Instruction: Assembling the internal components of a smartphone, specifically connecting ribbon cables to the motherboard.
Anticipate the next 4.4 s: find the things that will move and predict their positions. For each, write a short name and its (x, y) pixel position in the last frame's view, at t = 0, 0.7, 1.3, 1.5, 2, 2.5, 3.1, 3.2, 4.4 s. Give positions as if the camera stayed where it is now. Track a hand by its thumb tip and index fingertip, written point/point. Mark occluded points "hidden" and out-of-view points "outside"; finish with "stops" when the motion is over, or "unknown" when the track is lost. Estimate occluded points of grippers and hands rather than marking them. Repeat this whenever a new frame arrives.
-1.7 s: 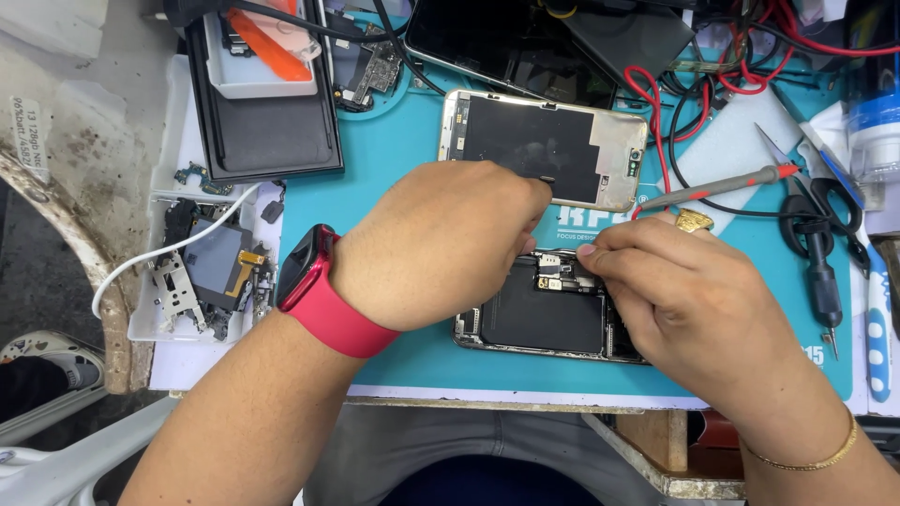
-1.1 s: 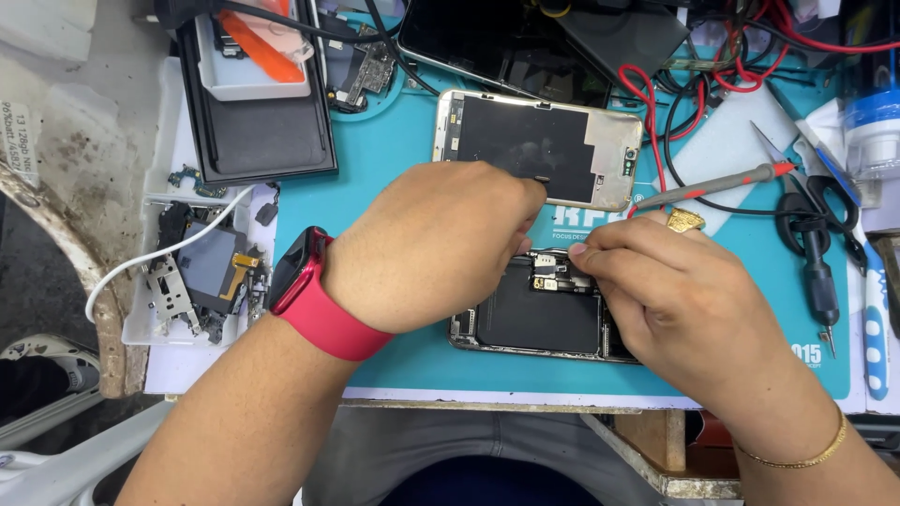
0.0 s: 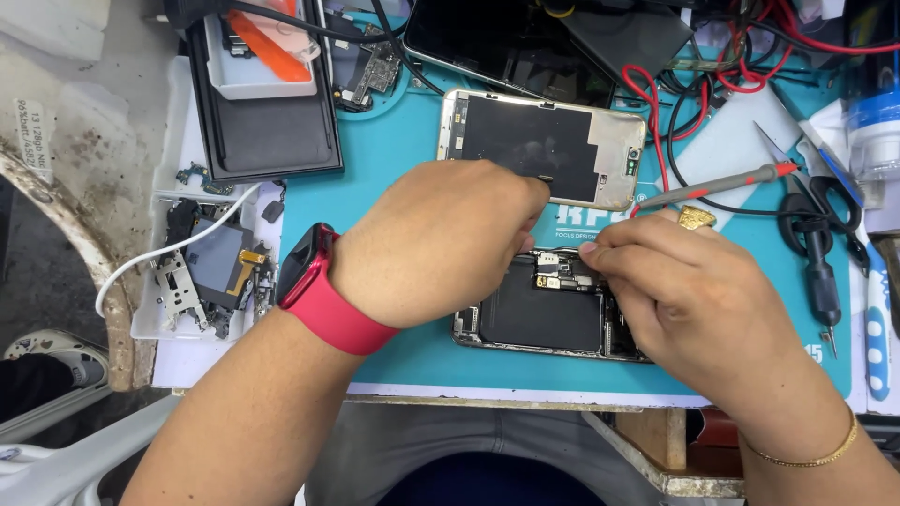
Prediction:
thin silver-black ribbon cable: (560, 249) (561, 250) (558, 249) (556, 248) (584, 232) (578, 242) (551, 251) (548, 250) (557, 247)
left hand: (510, 229)/(503, 241) (511, 227)/(505, 241) (507, 227)/(504, 242) (499, 228)/(505, 243) (524, 231)/(524, 251) (486, 230)/(530, 239) (477, 218)/(515, 212) (481, 215)/(514, 213) (479, 230)/(505, 243)
right hand: (606, 258)/(590, 257) (608, 262)/(589, 254) (604, 259)/(587, 258) (602, 258)/(585, 257) (618, 247)/(613, 248) (606, 257)/(601, 249) (598, 257)/(583, 257) stops

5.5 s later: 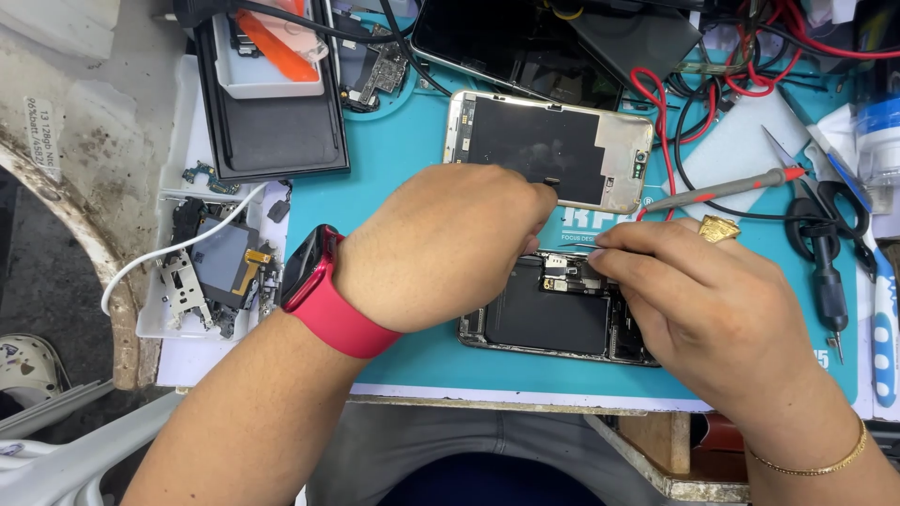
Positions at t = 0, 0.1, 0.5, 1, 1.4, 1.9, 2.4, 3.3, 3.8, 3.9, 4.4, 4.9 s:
thin silver-black ribbon cable: (571, 247) (572, 247) (568, 243) (574, 245) (568, 252) (561, 253) (557, 251) (564, 251) (605, 220) (608, 221) (617, 223) (641, 261)
left hand: (477, 234)/(512, 250) (483, 232)/(512, 248) (480, 234)/(509, 248) (482, 234)/(509, 247) (486, 232)/(512, 249) (483, 233)/(509, 246) (480, 234)/(510, 247) (509, 227)/(509, 246) (554, 243)/(539, 250) (510, 237)/(550, 252) (554, 254)/(557, 271) (514, 193)/(564, 180)
right hand: (622, 263)/(602, 261) (618, 261)/(599, 263) (607, 259)/(590, 260) (614, 263)/(600, 264) (619, 260)/(601, 263) (610, 260)/(588, 261) (606, 257)/(584, 261) (608, 259)/(590, 257) (638, 236)/(627, 230) (637, 238)/(626, 229) (648, 235)/(638, 228) (602, 308)/(632, 237)

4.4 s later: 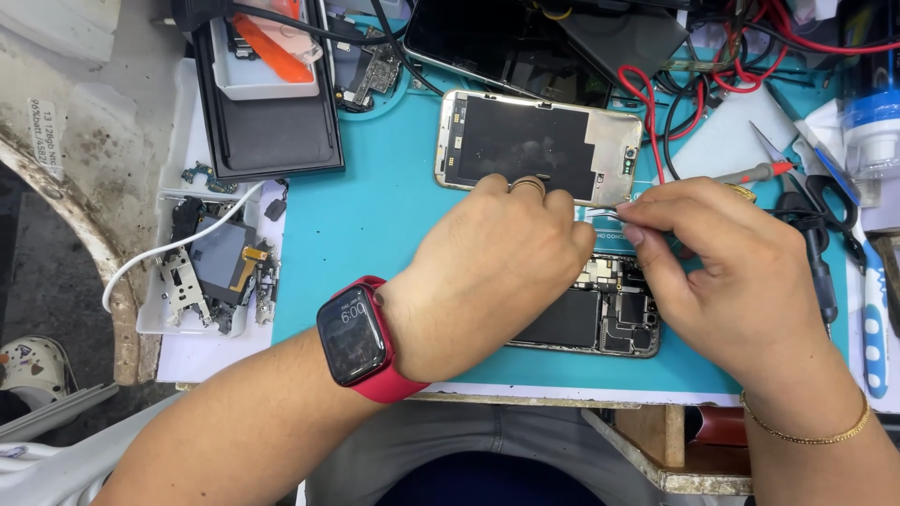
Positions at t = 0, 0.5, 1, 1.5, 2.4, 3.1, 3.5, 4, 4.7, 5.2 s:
opened smartphone chassis with battery and motherboard: (557, 304) (557, 304) (563, 310) (570, 315) stops
thin silver-black ribbon cable: (603, 214) (626, 249) (577, 282) (580, 263) (570, 272) stops
left hand: (543, 246)/(547, 262) (497, 181)/(544, 166) (543, 382)/(501, 266) (526, 384)/(515, 310) (525, 381)/(518, 304) stops
right hand: (633, 224)/(623, 218) (588, 296)/(616, 225) (576, 370)/(571, 250) (626, 277)/(598, 251) (614, 288)/(593, 280) (611, 282)/(594, 276) stops

